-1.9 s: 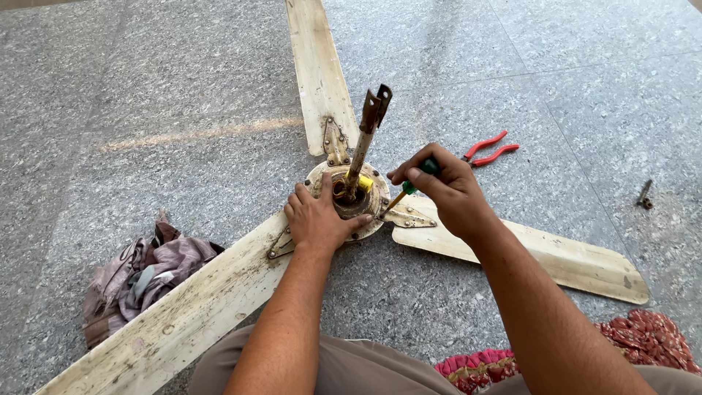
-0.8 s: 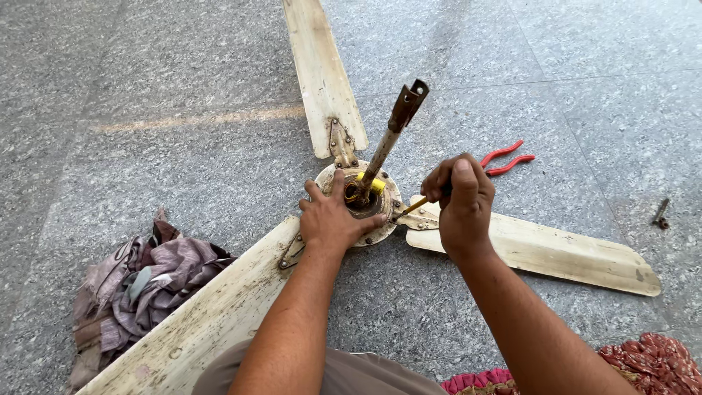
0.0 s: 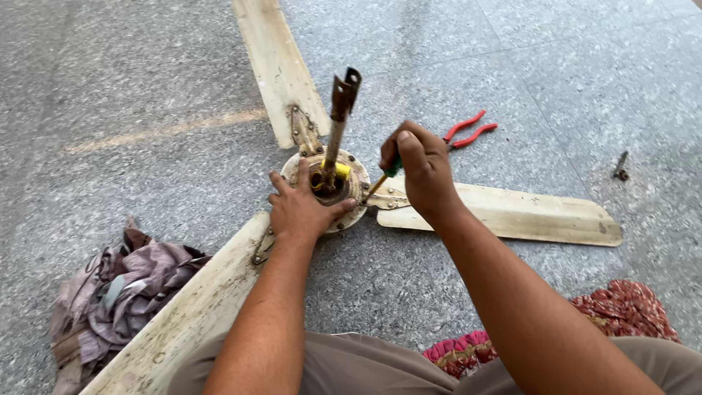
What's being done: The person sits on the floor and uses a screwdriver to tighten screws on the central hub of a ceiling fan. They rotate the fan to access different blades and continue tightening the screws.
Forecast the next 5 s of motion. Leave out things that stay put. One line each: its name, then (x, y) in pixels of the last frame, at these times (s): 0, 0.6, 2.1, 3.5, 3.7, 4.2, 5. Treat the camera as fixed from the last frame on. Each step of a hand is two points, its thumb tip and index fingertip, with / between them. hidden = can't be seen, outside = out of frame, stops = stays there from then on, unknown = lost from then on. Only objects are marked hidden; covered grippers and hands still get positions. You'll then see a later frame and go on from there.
green-handled screwdriver: (388, 174) (378, 161) (382, 158) (376, 171) (376, 178) (375, 166) (372, 181)
right hand: (405, 134)/(391, 156) (377, 112)/(366, 126) (370, 128)/(368, 121) (371, 153)/(376, 150) (374, 151)/(376, 147) (370, 144)/(375, 141) (347, 148)/(358, 138)

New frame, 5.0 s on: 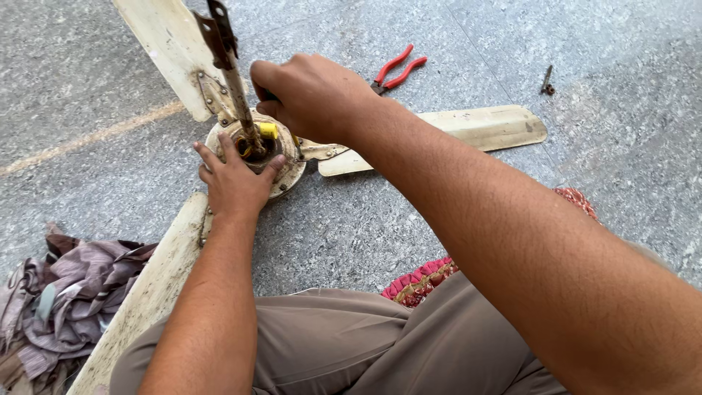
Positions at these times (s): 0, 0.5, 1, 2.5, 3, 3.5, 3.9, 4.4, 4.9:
green-handled screwdriver: (294, 136) (296, 140) (288, 128) (307, 119) (299, 126) (326, 126) (295, 114) (298, 129) (295, 140)
right hand: (257, 102)/(268, 90) (269, 99)/(280, 92) (278, 116)/(274, 101) (317, 93)/(281, 87) (293, 72)/(319, 106) (357, 64)/(365, 102) (298, 75)/(279, 96) (305, 79)/(326, 109) (306, 91)/(321, 124)

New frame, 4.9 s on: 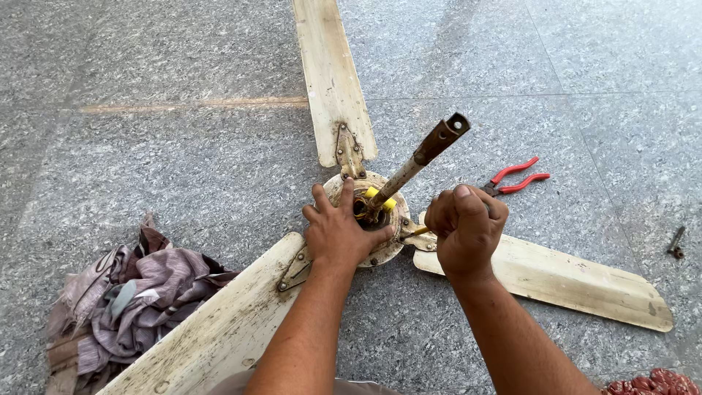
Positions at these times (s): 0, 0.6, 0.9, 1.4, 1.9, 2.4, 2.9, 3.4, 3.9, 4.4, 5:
green-handled screwdriver: (432, 228) (434, 213) (448, 202) (448, 201) (448, 199) (454, 203) (437, 210) (440, 213) (433, 220) (425, 223) (442, 215)
right hand: (464, 189)/(465, 223) (465, 171)/(475, 204) (491, 164)/(501, 193) (483, 156)/(495, 185) (489, 155)/(498, 186) (505, 159)/(511, 192) (484, 161)/(475, 201) (490, 166)/(482, 207) (480, 180)/(465, 218) (474, 185)/(459, 221) (497, 173)/(482, 208)

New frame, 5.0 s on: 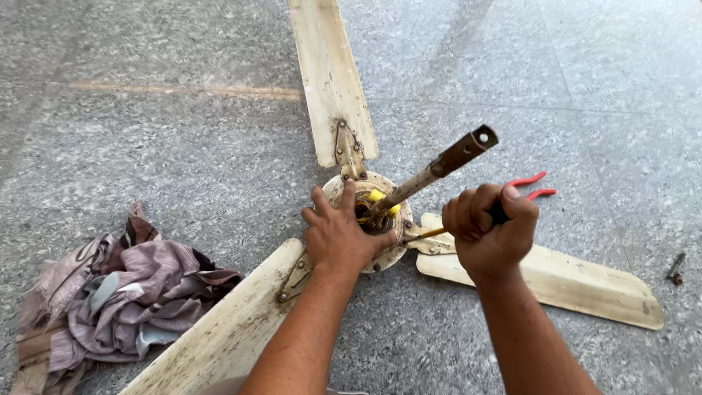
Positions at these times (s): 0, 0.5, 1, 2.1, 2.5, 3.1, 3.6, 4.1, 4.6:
green-handled screwdriver: (450, 228) (455, 224) (456, 224) (453, 224) (452, 224) (450, 225) (450, 229) (428, 237) (444, 230)
right hand: (512, 190)/(491, 224) (512, 184)/(501, 222) (519, 185)/(507, 221) (516, 188)/(506, 227) (516, 189)/(504, 225) (514, 189)/(504, 228) (517, 195)/(498, 232) (479, 207)/(466, 240) (508, 195)/(486, 227)

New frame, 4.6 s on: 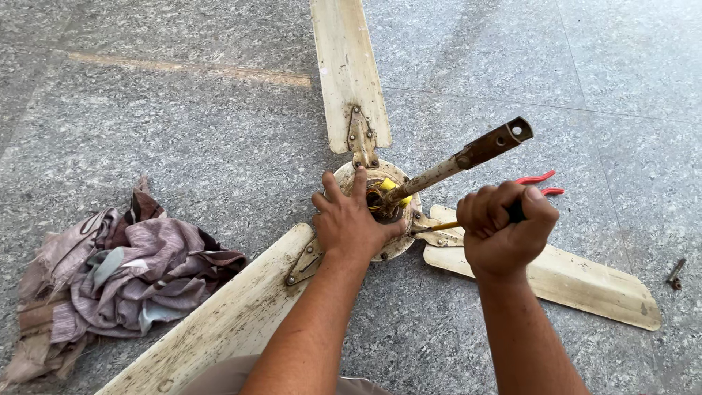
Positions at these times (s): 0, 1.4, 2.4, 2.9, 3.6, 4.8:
green-handled screwdriver: (462, 223) (468, 224) (479, 223) (495, 219) (496, 244) (499, 238)
left hand: (406, 229)/(354, 168) (407, 228)/(356, 166) (409, 228)/(357, 169) (409, 234)/(350, 173) (391, 263)/(336, 195) (406, 238)/(366, 169)
right hand: (532, 192)/(505, 223) (536, 195)/(509, 229) (558, 193)/(518, 216) (564, 188)/(528, 190) (577, 241)/(540, 238) (579, 233)/(543, 231)

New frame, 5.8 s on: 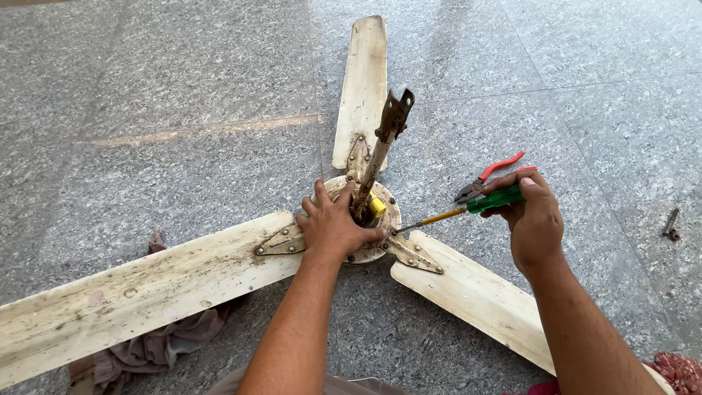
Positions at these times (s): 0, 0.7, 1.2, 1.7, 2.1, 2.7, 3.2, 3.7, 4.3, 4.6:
green-handled screwdriver: (464, 211) (460, 207) (455, 208) (419, 204) (409, 205) (419, 204) (408, 209) (426, 212) (411, 200) (430, 211)
right hand: (530, 182)/(508, 184) (524, 180)/(502, 181) (516, 182)/(495, 179) (444, 176)/(445, 188) (425, 169)/(420, 179) (451, 173)/(450, 189) (438, 177)/(442, 196) (470, 180)/(462, 204) (442, 154)/(444, 179) (487, 174)/(469, 201)

